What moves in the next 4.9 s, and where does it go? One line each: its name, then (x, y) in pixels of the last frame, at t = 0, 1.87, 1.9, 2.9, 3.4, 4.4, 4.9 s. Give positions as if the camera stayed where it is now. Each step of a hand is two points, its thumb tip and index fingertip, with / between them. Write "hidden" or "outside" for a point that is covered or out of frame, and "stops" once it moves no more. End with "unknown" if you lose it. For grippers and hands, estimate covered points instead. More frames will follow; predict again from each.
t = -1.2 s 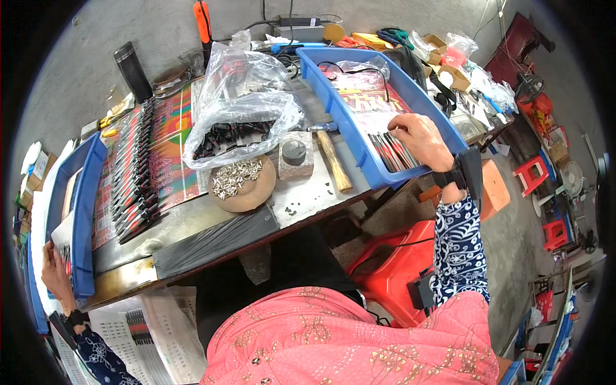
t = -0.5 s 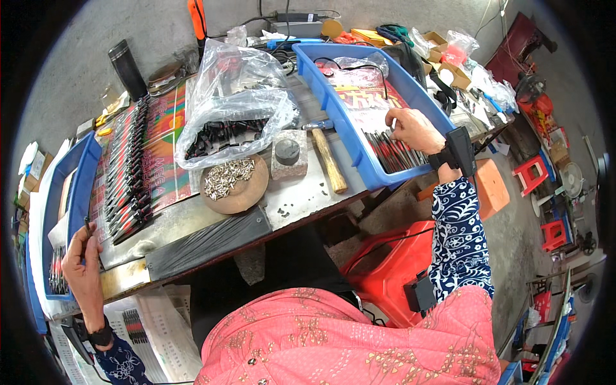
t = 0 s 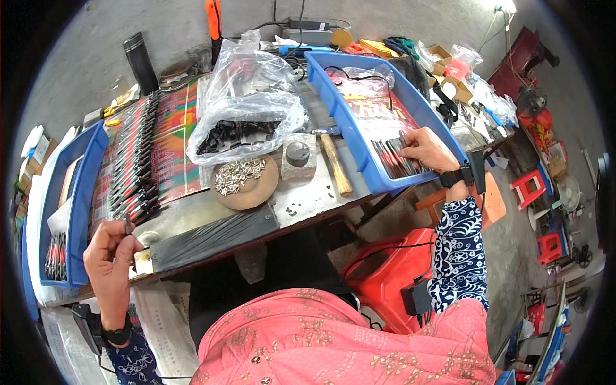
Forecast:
grey and red compass leg: (129, 234) (222, 272) (222, 272) (189, 221) (169, 194) (178, 192) (201, 266)
grey and red compass leg: (404, 154) (230, 270) (230, 270) (195, 220) (174, 193) (184, 191) (204, 267)
left hand: (128, 238)/(129, 235) (219, 267)/(225, 262) (219, 267)/(225, 262) (184, 210)/(190, 200) (163, 180)/(172, 173) (173, 177)/(179, 172) (205, 250)/(211, 247)
right hand: (403, 152)/(410, 153) (227, 282)/(212, 248) (227, 282)/(212, 247) (185, 233)/(176, 194) (161, 203)/(160, 176) (173, 201)/(169, 174) (206, 238)/(202, 227)

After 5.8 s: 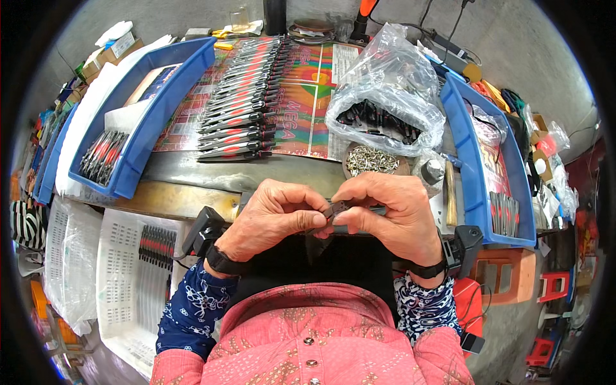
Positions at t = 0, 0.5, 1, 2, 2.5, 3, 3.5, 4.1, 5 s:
grey and red compass leg: (327, 216) (324, 205) (325, 201) (314, 203) (308, 204) (305, 208) (309, 215) (319, 231) (321, 248)
grey and red compass leg: (331, 218) (328, 208) (327, 203) (316, 206) (310, 207) (306, 210) (311, 218) (321, 234) (322, 250)
black plastic compass head: hidden hidden hidden hidden hidden (384, 127) (391, 157) (384, 206) (359, 236)
left hand: (324, 219)/(333, 216) (321, 209)/(327, 203) (318, 208)/(326, 203) (320, 212)/(318, 195) (316, 212)/(314, 196) (311, 213)/(311, 200) (316, 223)/(312, 207) (327, 240)/(325, 223) (324, 257)/(326, 240)
right hand: (339, 214)/(337, 199) (335, 203)/(334, 187) (331, 205)/(331, 190) (384, 135)/(385, 131) (381, 133)/(376, 127) (386, 132)/(385, 120) (390, 169)/(388, 154) (380, 213)/(380, 192) (358, 239)/(358, 224)

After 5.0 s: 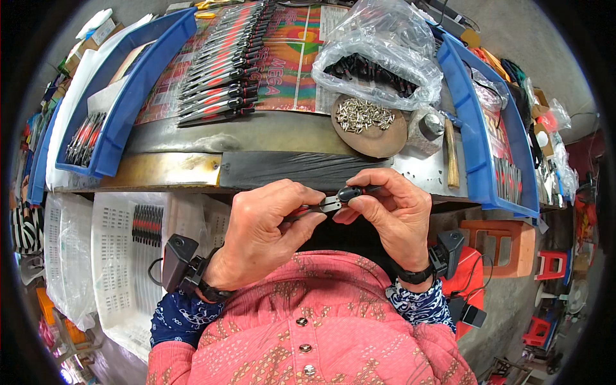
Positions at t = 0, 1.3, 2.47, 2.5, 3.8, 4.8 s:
grey and red compass leg: (310, 208) (307, 224) (308, 233) (308, 233) (314, 220) (295, 198)
grey and red compass leg: (312, 211) (308, 226) (309, 235) (309, 234) (314, 222) (296, 201)
black plastic compass head: (352, 193) (328, 217) (331, 228) (330, 228) (339, 215) (322, 192)
left hand: (314, 218)/(316, 199) (314, 226)/(316, 211) (318, 238)/(318, 224) (317, 236)/(318, 222) (326, 226)/(324, 209) (310, 205)/(305, 187)
right hand: (351, 197)/(351, 180) (327, 224)/(326, 204) (334, 232)/(331, 219) (334, 231)/(331, 218) (344, 222)/(341, 201) (376, 159)/(386, 136)

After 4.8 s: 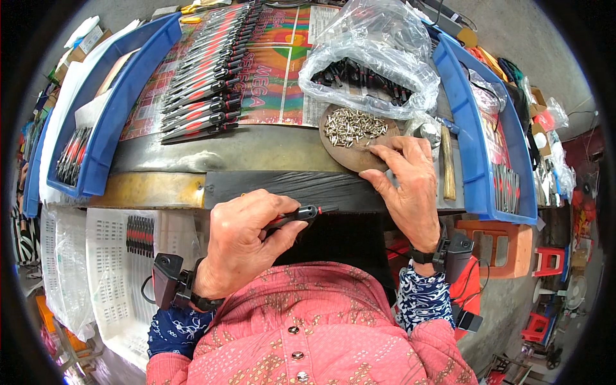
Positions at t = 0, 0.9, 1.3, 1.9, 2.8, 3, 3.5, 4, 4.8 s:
grey and red compass leg: (282, 219) (295, 239) hidden hidden hidden hidden hidden hidden (291, 222)
grey and red compass leg: (283, 222) (296, 241) hidden hidden hidden hidden hidden hidden (292, 224)
black plastic compass head: (310, 212) (323, 232) (325, 237) (322, 234) (326, 234) (325, 232) (335, 221) (316, 199) (318, 213)
left hand: (298, 226)/(292, 208) (308, 241)/(309, 226) (314, 251)/(310, 235) (311, 244)/(312, 231) (313, 243)/(314, 231) (312, 242)/(313, 230) (321, 234)/(320, 220) (303, 214)/(298, 201) (306, 227)/(298, 213)
right hand: (367, 173)/(379, 148) (340, 228)/(344, 219) (334, 230)/(339, 222) (333, 230)/(336, 224) (333, 226)/(332, 226) (331, 225)/(331, 224) (339, 216)/(341, 214) (359, 167)/(369, 143) (368, 179)/(373, 172)

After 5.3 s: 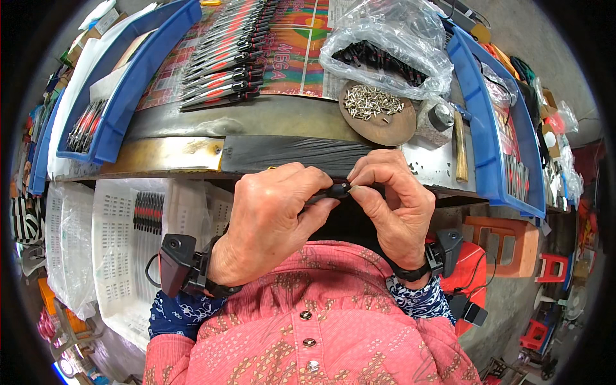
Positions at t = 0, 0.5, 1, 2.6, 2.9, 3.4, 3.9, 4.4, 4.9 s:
right hand: (350, 191)/(358, 185) (350, 194)/(359, 185) (348, 190)/(360, 171) (343, 194)/(335, 190) (338, 191)/(332, 193) (344, 186)/(334, 187) (336, 188)/(331, 189) (337, 185)/(332, 189) (344, 188)/(332, 190)

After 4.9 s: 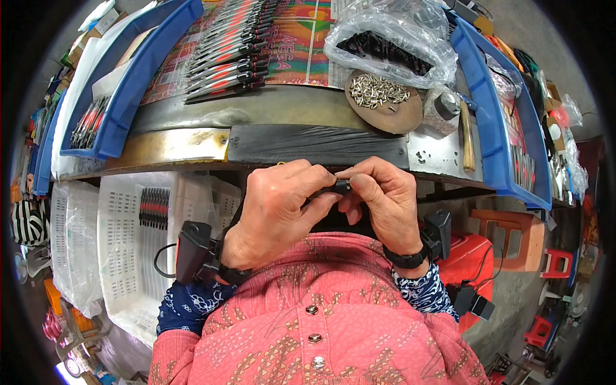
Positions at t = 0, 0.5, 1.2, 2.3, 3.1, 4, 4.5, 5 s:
black plastic compass head: (342, 186) (337, 182) (335, 182) (251, 59) hidden hidden hidden hidden
left hand: (327, 197)/(329, 180) (328, 191)/(324, 181) (321, 191)/(326, 177) (232, 68)/(239, 52) (147, 79)/(148, 69) (123, 110)/(119, 111) (118, 111)/(113, 112) (115, 109)/(106, 111)
right hand: (352, 175)/(339, 178) (348, 170)/(337, 174) (343, 173)/(338, 176) (360, 170)/(354, 159) (367, 167)/(362, 160) (368, 165)/(366, 158) (360, 175)/(355, 169) (418, 166)/(414, 159)

